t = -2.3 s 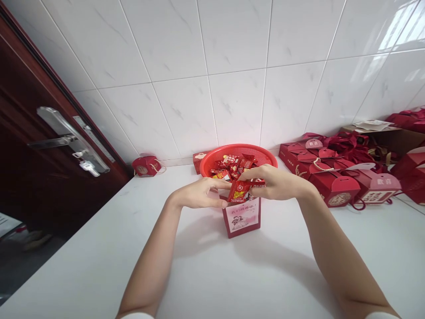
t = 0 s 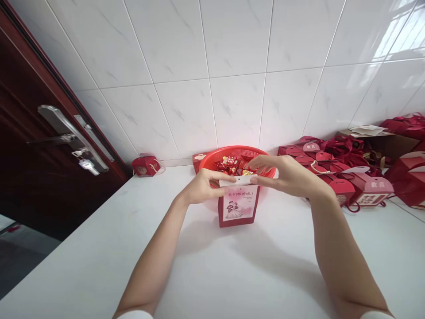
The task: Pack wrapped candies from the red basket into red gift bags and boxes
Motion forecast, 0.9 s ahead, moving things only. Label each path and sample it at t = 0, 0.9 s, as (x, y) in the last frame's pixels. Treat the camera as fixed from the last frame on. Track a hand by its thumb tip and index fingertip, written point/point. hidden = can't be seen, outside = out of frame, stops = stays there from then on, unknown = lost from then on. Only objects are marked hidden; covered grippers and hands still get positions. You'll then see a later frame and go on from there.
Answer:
red gift bag with pink bride-and-groom panel: (238, 203) (241, 190)
left hand: (230, 189)/(234, 180) (229, 170)/(227, 156)
right hand: (250, 179)/(247, 171) (247, 167)/(249, 169)

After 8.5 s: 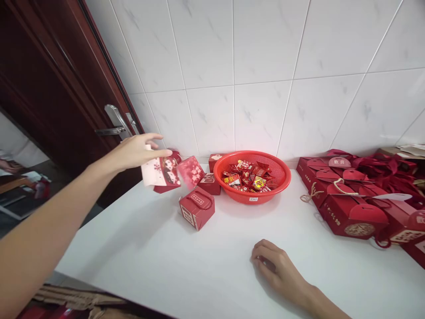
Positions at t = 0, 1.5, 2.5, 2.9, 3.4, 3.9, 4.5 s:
red and cream gift bag with cartoon couple: (161, 171) (231, 215) stops
red floral gift box: (191, 171) (202, 159) stops
left hand: (175, 149)/(168, 139) (244, 175)/(250, 178) (233, 169)/(232, 173) (241, 180)/(250, 181) (251, 169)/(248, 173) (254, 169)/(255, 164) (237, 184)/(240, 175)
right hand: (259, 258)/(254, 264) (247, 237)/(240, 212) (259, 184)/(253, 181) (264, 177)/(258, 175) (268, 170)/(264, 168) (260, 163)/(260, 166) (262, 161)/(266, 162)

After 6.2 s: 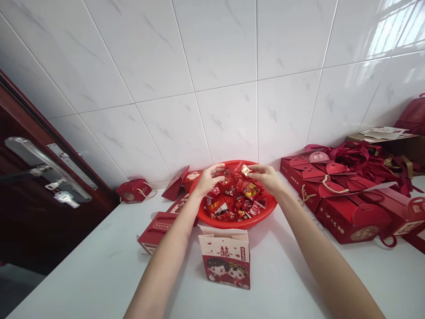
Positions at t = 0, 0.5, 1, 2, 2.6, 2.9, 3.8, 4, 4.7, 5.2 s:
handful of red wrapped candies: (244, 170) (251, 170) (249, 174) (252, 171) (252, 170) (251, 171) (252, 171) (252, 170) (240, 169) (235, 191)
left hand: (225, 179)/(225, 167) (226, 175)/(226, 169) (225, 178)/(228, 171) (243, 205)/(248, 200) (230, 193)/(243, 186) (230, 190)/(241, 185) (237, 189)/(237, 187) (237, 176)/(233, 178) (229, 175)/(227, 168) (212, 207)/(214, 185)
right hand: (246, 175)/(245, 169) (250, 173)/(252, 170) (245, 178)/(250, 175) (253, 171)/(253, 172) (252, 168)/(253, 169) (251, 168)/(253, 168) (253, 170)/(253, 170) (252, 172)/(252, 169) (240, 165)/(244, 168) (219, 198)/(227, 183)

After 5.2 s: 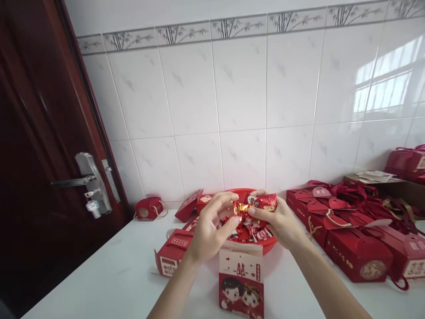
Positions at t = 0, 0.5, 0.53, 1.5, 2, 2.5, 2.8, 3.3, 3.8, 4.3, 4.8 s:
red and cream gift bag with cartoon couple: (241, 283) (241, 283) (241, 283) (246, 279) (245, 278) (245, 273) (245, 274) (246, 273) (245, 273) (252, 242) (250, 236)
handful of red wrapped candies: (256, 205) (251, 209) (252, 210) (249, 235) (251, 230) (261, 223) (246, 233) (245, 245) hidden hidden hidden
left hand: (239, 216)/(241, 200) (241, 224)/(234, 202) (241, 225)/(234, 202) (239, 260)/(246, 242) (241, 263)/(247, 238) (240, 261)/(246, 238) (241, 262)/(245, 245) (242, 262)/(246, 240) (240, 261)/(247, 238) (233, 223)/(233, 196) (234, 215)/(229, 193)
right hand: (247, 207)/(249, 199) (246, 219)/(248, 203) (247, 219)/(249, 203) (248, 237)/(243, 234) (244, 235)/(242, 238) (252, 212)/(255, 214) (241, 232)/(238, 235) (248, 228)/(242, 231) (251, 236)/(243, 236) (257, 219)/(254, 196) (256, 216)/(252, 207)

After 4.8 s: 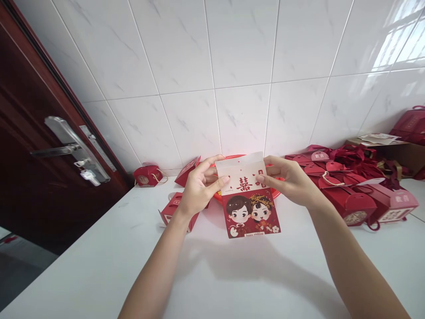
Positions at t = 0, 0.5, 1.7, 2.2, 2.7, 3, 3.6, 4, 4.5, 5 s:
red and cream gift bag with cartoon couple: (248, 196) (250, 206) outside (414, 239) stops
small red gift box with cord handle: (175, 212) (175, 212) (175, 212) (175, 212) (178, 216) (176, 215) (256, 232) (255, 249) (251, 261) (241, 255)
left hand: (232, 178)/(225, 157) (234, 181)/(233, 177) (214, 177)/(219, 174) (180, 171)/(182, 168) (191, 198)/(186, 194) (187, 198)/(185, 187) (257, 244)/(284, 206) (266, 247)/(286, 225) (266, 246)/(279, 239) (255, 274)/(268, 236)
right hand: (255, 178)/(251, 169) (268, 158)/(263, 175) outside unknown

